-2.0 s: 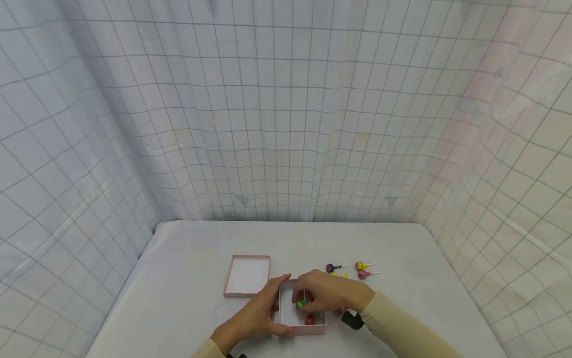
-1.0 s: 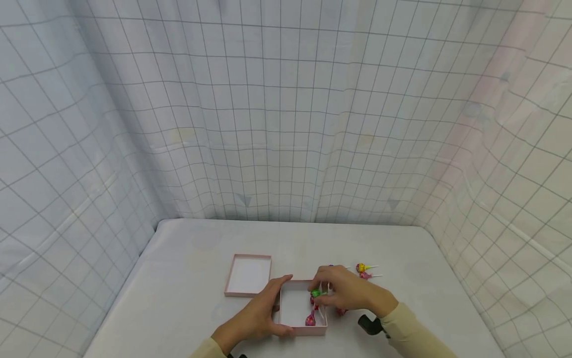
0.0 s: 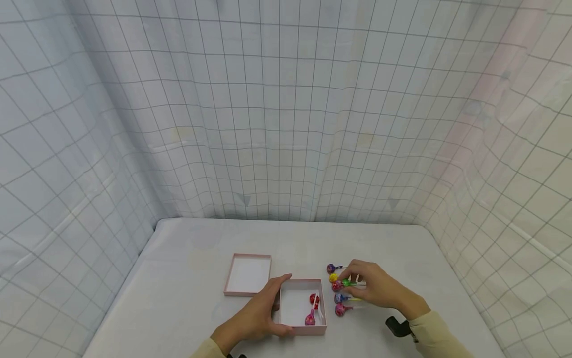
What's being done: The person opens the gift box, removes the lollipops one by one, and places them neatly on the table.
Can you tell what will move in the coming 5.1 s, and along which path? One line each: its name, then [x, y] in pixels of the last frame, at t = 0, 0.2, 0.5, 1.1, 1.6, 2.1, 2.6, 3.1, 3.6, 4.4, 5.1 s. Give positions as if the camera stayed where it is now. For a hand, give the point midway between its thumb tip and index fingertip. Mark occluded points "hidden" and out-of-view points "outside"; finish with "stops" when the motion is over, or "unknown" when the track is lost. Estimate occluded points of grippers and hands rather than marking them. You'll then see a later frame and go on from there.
green lollipop: [347, 282] [353, 281] [361, 281] [369, 284] stops
right hand: [333, 286] [339, 285] [348, 283] [358, 286] [358, 286] [357, 285] [358, 284] [354, 282] [340, 286] [308, 299] [296, 316]

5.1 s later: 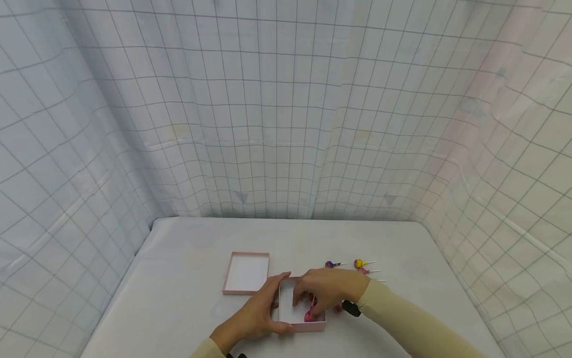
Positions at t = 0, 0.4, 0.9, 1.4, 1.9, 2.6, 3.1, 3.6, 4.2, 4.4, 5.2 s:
pink lollipop: [309, 316] [309, 317] [306, 316] [304, 310] [305, 306] [316, 303] [328, 298] [344, 296] [361, 292] [365, 292] [373, 293]
right hand: [293, 312] [297, 320] [296, 317] [293, 312] [292, 311] [304, 305] [315, 300] [331, 298] [348, 295] [351, 293] [360, 293]

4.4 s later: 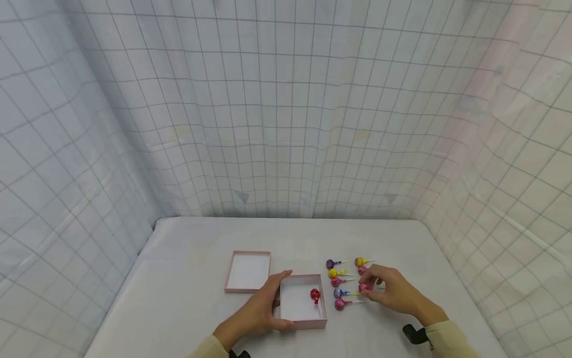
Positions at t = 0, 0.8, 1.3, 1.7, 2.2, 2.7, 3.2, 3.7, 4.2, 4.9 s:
red lollipop: [316, 294] [316, 294] [316, 294] [316, 294] [316, 294] [316, 294] [316, 294] [314, 294] [307, 302] [297, 302]
right hand: [350, 289] [359, 289] [359, 289] [360, 287] [358, 284] [336, 286] [309, 291] [302, 297] [295, 306] [285, 301]

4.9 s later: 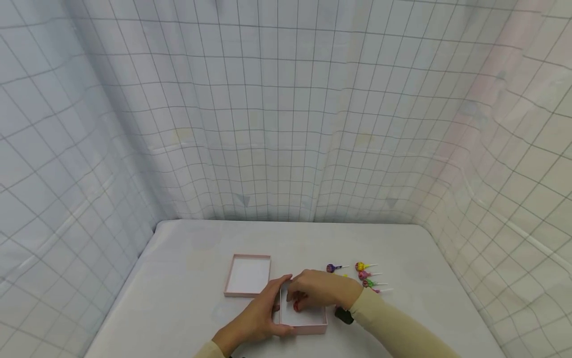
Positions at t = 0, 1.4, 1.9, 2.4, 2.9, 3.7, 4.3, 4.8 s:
red lollipop: [298, 306] [298, 303] [300, 302] [304, 302] [309, 302] [319, 299] [330, 298] [340, 298]
right hand: [285, 305] [288, 307] [289, 307] [291, 307] [298, 306] [306, 302] [318, 301] [329, 301]

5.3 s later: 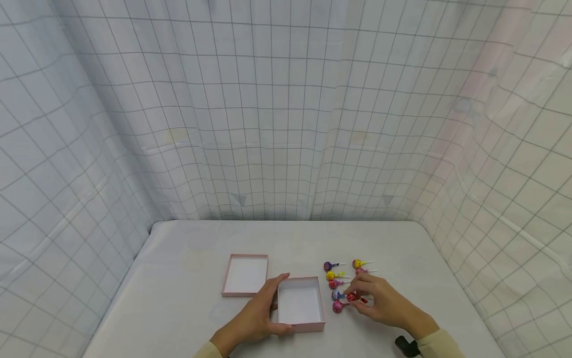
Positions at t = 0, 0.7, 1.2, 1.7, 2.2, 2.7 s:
red lollipop: [352, 296] [370, 299] stops
right hand: [340, 300] [358, 303] [360, 304] [359, 303] [358, 303] [353, 302]

